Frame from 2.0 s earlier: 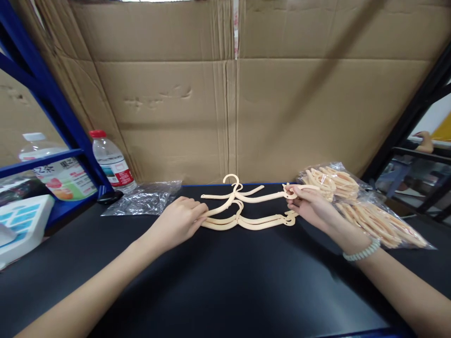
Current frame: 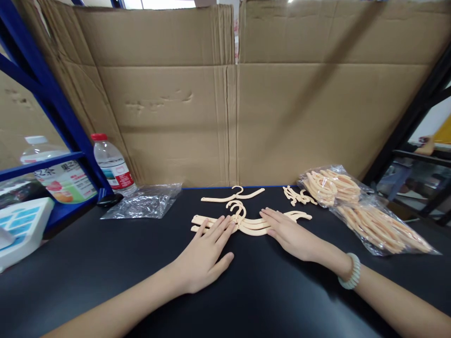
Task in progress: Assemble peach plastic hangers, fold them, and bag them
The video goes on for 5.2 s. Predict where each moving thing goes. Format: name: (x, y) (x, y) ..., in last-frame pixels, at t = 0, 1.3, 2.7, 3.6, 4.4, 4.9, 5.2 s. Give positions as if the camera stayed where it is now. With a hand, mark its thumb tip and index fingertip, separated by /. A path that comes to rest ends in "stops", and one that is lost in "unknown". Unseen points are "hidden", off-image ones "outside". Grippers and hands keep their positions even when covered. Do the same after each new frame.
left hand: (232, 253)/(239, 224) (213, 228)/(220, 216) (232, 261)/(245, 263) (209, 205)/(215, 197) (218, 193)/(220, 194) (214, 217)/(216, 214) (215, 221)/(221, 216)
right hand: (268, 230)/(259, 214) (268, 228)/(257, 217) (267, 223)/(261, 227) (294, 203)/(287, 204) (292, 204)/(288, 207) (298, 189)/(291, 191) (300, 190)/(292, 188)

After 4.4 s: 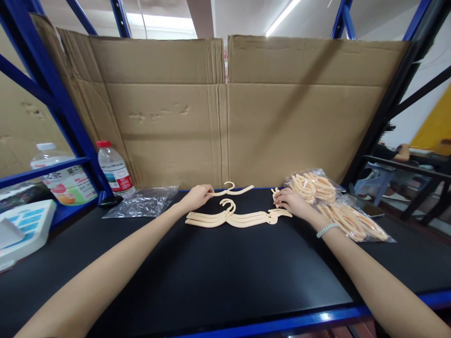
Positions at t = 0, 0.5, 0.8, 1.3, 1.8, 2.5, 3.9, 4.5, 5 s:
peach plastic hanger: (227, 192) (223, 200) (221, 199) (221, 203) (221, 206) (223, 210) (226, 210) stops
peach hanger end piece: (276, 194) (278, 194) (267, 194) (266, 189) (266, 205) (266, 202) (285, 196) (274, 211) (279, 210)
left hand: (211, 194)/(213, 195) (205, 213)/(207, 211) (206, 217)/(211, 212) (206, 218)/(210, 215) (206, 218)/(210, 217) (207, 220)/(211, 218) (207, 223)/(209, 224) (206, 230)/(206, 234) (221, 247)/(224, 221)
right hand: (276, 203)/(274, 206) (278, 190)/(274, 192) (277, 189)/(272, 188) (263, 203)/(268, 198) (263, 205)/(265, 210) (259, 211)/(265, 213) (280, 197)/(279, 195) (276, 219)/(279, 220) (247, 226)/(244, 209)

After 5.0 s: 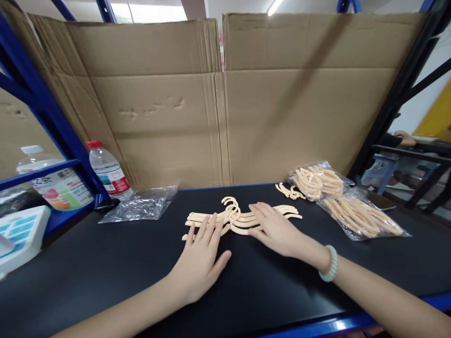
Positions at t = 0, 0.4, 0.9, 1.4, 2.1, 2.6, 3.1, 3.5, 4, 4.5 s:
peach plastic hanger: (231, 217) (231, 210) (233, 200) stops
peach plastic hanger: (231, 212) (230, 206) (233, 196) stops
peach plastic hanger: (230, 226) (230, 218) (233, 206) stops
peach plastic hanger: (231, 222) (231, 213) (233, 203) stops
peach hanger end piece: (286, 207) (283, 203) (281, 195) (276, 193) stops
peach hanger end piece: hidden hidden hidden hidden hidden hidden hidden hidden (291, 191) (293, 182)
left hand: (226, 249)/(227, 221) (228, 238)/(223, 215) (232, 221)/(226, 202) (230, 227)/(230, 207) (231, 231)/(224, 210) (230, 231)/(227, 208) (233, 241)/(240, 239) (235, 246)/(243, 242) (234, 246)/(244, 244) (236, 257)/(248, 253)
right hand: (253, 226)/(249, 207) (251, 222)/(246, 207) (251, 208)/(246, 197) (285, 192)/(283, 193) (251, 217)/(256, 198) (256, 210)/(257, 194) unknown

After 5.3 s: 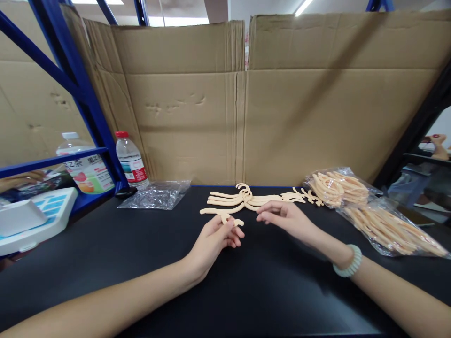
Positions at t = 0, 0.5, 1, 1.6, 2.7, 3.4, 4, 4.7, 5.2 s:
peach plastic hanger: (245, 204) (245, 205) (248, 201) (263, 193) (257, 198) (262, 182) (248, 214) (248, 216) (248, 218)
peach hanger end piece: (223, 215) (200, 204) (199, 200) (204, 197) (199, 200) (202, 192) (189, 222) stops
left hand: (238, 219)/(236, 226) (216, 209)/(209, 213) (221, 205)/(216, 207) (217, 201)/(215, 203) (216, 210)/(208, 206) (227, 218)/(229, 216) (246, 264)/(252, 238) (244, 261)/(254, 243) (245, 262)/(250, 240)
right hand: (262, 215)/(258, 215) (271, 212)/(269, 210) (274, 209)/(275, 211) (277, 203)/(273, 202) (275, 205)/(269, 204) (278, 204)/(274, 201) (274, 225)/(270, 228) (287, 194)/(284, 197) (279, 230)/(278, 231)

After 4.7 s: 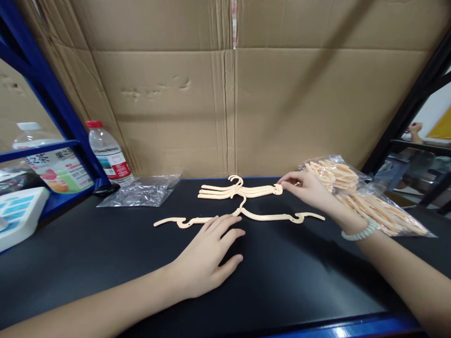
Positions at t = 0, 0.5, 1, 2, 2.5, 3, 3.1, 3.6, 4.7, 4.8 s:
peach plastic hanger: (235, 192) (235, 192) (235, 192) (235, 192) (235, 192) (235, 192) (235, 192) (235, 192) (238, 183) (240, 180)
peach hanger end piece: hidden hidden hidden hidden hidden (313, 177) (314, 172) (227, 216) (180, 181) (180, 182)
left hand: (237, 255)/(247, 236) (238, 256)/(243, 234) (239, 257)/(245, 235) (241, 266)/(258, 253) (241, 266)/(257, 254) (242, 267)/(257, 256) (243, 267)/(258, 257) (241, 227)/(245, 225) (202, 190)/(199, 189) (201, 189)/(197, 190)
right hand: (280, 184)/(278, 188) (273, 221)/(272, 222) (273, 218)/(273, 220) (311, 177)/(305, 180) (315, 191)/(307, 190) (308, 176)/(307, 179) (305, 171)/(304, 173) (246, 218)/(253, 216) (273, 191)/(273, 191) (276, 187)/(275, 186)

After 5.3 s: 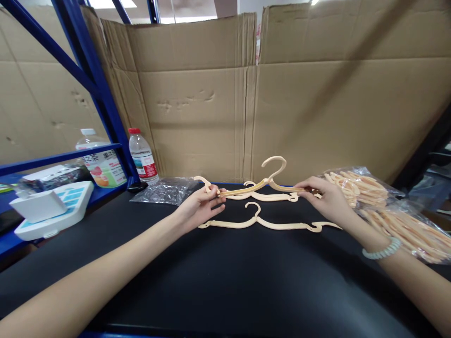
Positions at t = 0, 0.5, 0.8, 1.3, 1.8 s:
peach plastic hanger: (269, 180) (271, 182) (269, 185) (261, 181) (269, 169)
left hand: (220, 192)/(215, 193) (219, 192)/(215, 193) (218, 196)/(212, 196) (214, 200)/(210, 196) (239, 222)/(239, 219)
right hand: (298, 189)/(294, 190) (300, 188)/(296, 189) (299, 189)/(295, 190) (295, 192)/(291, 193) (299, 198)/(298, 198)

